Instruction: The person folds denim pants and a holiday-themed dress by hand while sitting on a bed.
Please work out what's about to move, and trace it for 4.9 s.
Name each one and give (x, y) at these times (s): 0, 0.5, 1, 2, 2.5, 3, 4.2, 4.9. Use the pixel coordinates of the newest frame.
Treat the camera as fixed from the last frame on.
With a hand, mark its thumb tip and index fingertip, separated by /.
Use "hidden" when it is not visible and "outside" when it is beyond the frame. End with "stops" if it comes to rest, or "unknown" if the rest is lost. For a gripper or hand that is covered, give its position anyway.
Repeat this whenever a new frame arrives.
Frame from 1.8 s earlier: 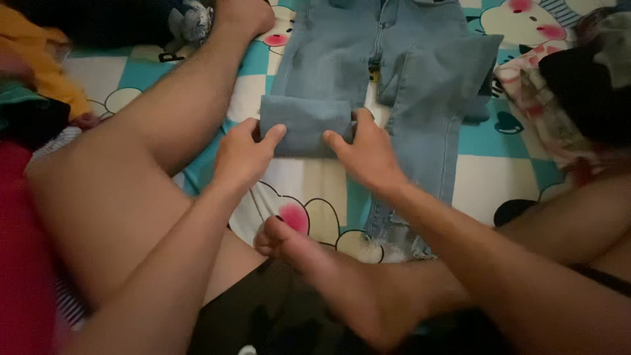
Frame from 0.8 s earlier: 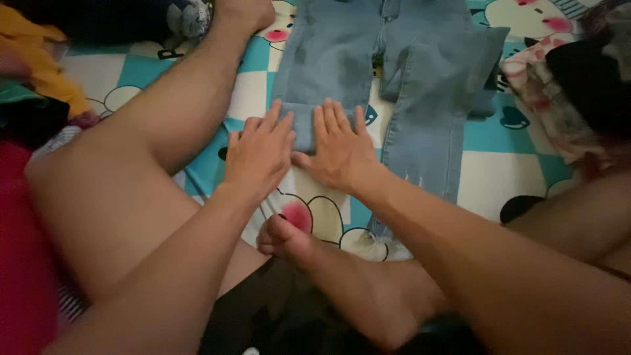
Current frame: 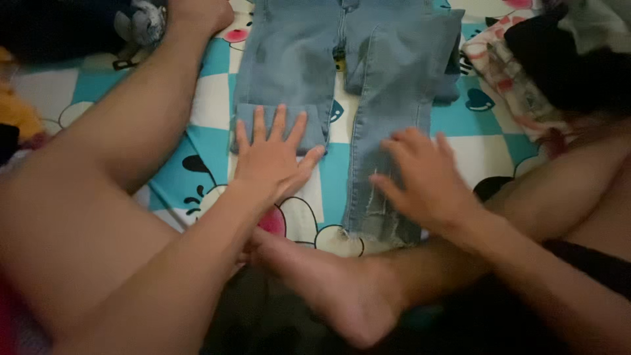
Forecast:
left hand: (321, 149)/(302, 117) (339, 199)/(377, 176) (360, 201)/(367, 178) (365, 173)/(348, 176) (364, 174)/(348, 172) (361, 176)/(342, 175) (364, 174)/(366, 164) (363, 173)/(361, 172)
right hand: (374, 178)/(380, 144) (431, 208)/(420, 181) (428, 178)/(428, 184) (424, 168)/(432, 185) (405, 179)/(416, 155) (362, 205)/(378, 155) (417, 162)/(429, 154) (419, 163)/(424, 160)

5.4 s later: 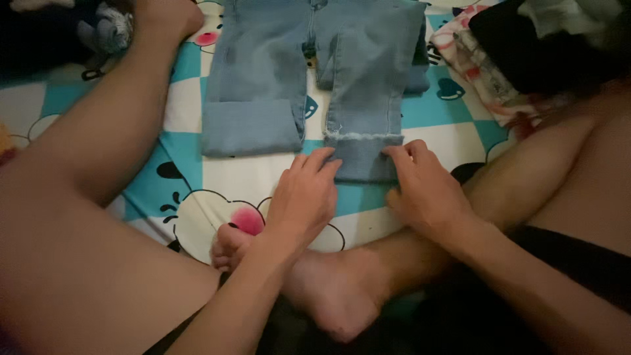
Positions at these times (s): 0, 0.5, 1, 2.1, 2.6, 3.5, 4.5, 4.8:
left hand: (326, 183)/(338, 165) (330, 169)/(339, 161) (329, 180)/(336, 164) (337, 162)/(319, 161) (338, 162)/(312, 151) (342, 184)/(328, 139) (350, 203)/(342, 155) (355, 205)/(334, 158)
right hand: (399, 191)/(389, 149) (400, 161)/(386, 161) (406, 170)/(396, 163) (388, 160)/(412, 137) (346, 187)/(358, 148) (349, 187)/(361, 145) (353, 185)/(360, 146) (358, 179)/(362, 142)

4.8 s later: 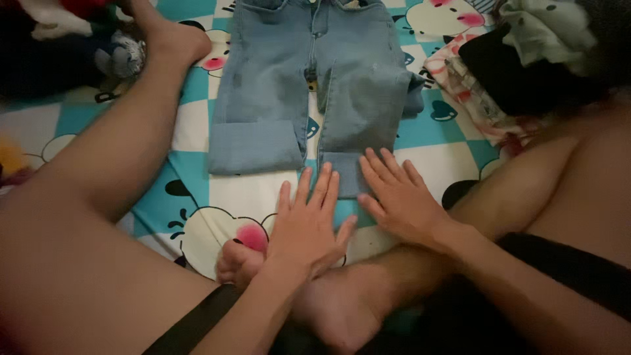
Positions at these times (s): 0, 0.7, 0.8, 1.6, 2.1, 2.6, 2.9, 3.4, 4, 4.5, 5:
left hand: (356, 221)/(335, 175) (336, 205)/(335, 193) (336, 191)/(331, 190) (330, 180)/(318, 183) (336, 180)/(319, 181) (335, 196)/(322, 172) (382, 201)/(363, 166) (386, 191)/(352, 165) (339, 216)/(341, 172) (341, 201)/(342, 193) (349, 192)/(334, 214)
right hand: (358, 196)/(361, 160) (378, 191)/(369, 189) (376, 201)/(374, 170) (379, 180)/(400, 170) (342, 193)/(352, 155) (343, 202)/(365, 161) (359, 208)/(364, 162) (368, 207)/(366, 162) (391, 199)/(375, 172) (394, 211)/(396, 183) (403, 192)/(418, 169)

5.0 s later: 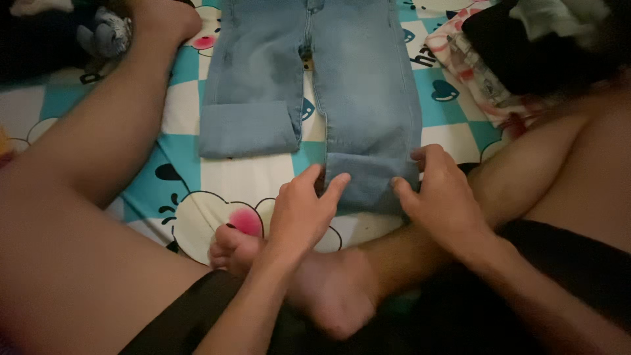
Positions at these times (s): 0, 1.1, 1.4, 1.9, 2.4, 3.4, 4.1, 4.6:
light blue denim jeans: (309, 67) (309, 63) (309, 63) (310, 57) (307, 61) (305, 61) (317, 68) (325, 75)
left hand: (343, 175)/(328, 198) (369, 208)/(352, 158) (335, 227)/(336, 174) (330, 209)/(341, 177) (337, 141)/(321, 151) (330, 163)/(316, 148) (272, 177)/(282, 147) (292, 188)/(304, 161)
right hand: (400, 176)/(417, 152) (358, 226)/(371, 165) (383, 218)/(384, 161) (414, 185)/(399, 166) (400, 136)/(416, 133) (370, 176)/(358, 130) (373, 163)/(358, 131) (386, 169)/(372, 137)

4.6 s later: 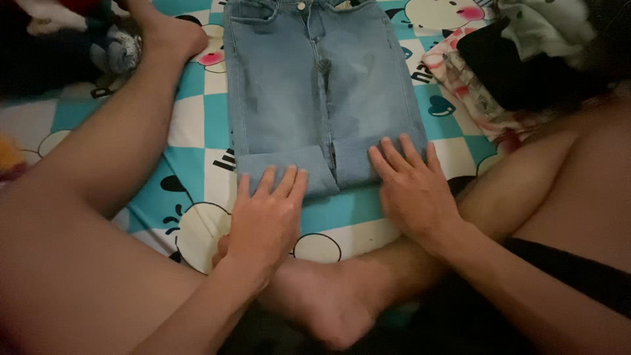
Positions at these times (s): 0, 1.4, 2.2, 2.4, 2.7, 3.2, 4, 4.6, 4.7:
light blue denim jeans: (324, 93) (324, 96) (319, 105) (319, 103) (320, 101) (319, 107) (313, 109) (313, 103) (314, 103)
left hand: (293, 201)/(304, 174) (269, 207)/(290, 176) (334, 212)/(353, 180) (344, 194)/(345, 174) (342, 136)/(332, 163) (345, 149)/(331, 170) (308, 169)/(307, 157) (230, 220)/(238, 172) (221, 208)/(233, 168)
right hand: (384, 182)/(370, 152) (388, 188)/(362, 155) (412, 215)/(389, 165) (407, 175)/(394, 160) (407, 120)/(423, 112) (393, 135)/(403, 108) (344, 210)/(336, 164) (290, 199)/(281, 181) (291, 184)/(291, 180)

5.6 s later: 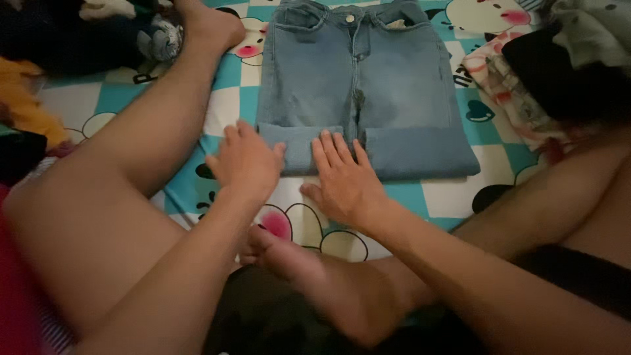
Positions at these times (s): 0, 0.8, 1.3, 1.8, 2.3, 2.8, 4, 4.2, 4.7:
light blue denim jeans: (358, 97) (362, 96) (361, 121) (356, 108) stops
left hand: (282, 142)/(241, 124) (310, 169)/(323, 136) (309, 195)/(301, 198) (308, 139)/(301, 126) (351, 155)/(324, 130) (345, 150)/(311, 126) (269, 151)/(241, 132) (341, 158)/(328, 125) (366, 187)/(347, 148)
right hand: (303, 187)/(315, 144) (424, 173)/(403, 142) (445, 185)/(431, 181) (419, 125)/(417, 119) (364, 146)/(377, 119) (362, 143)/(374, 118) (366, 149)/(372, 120) (367, 149)/(370, 117) (358, 153)/(361, 119)

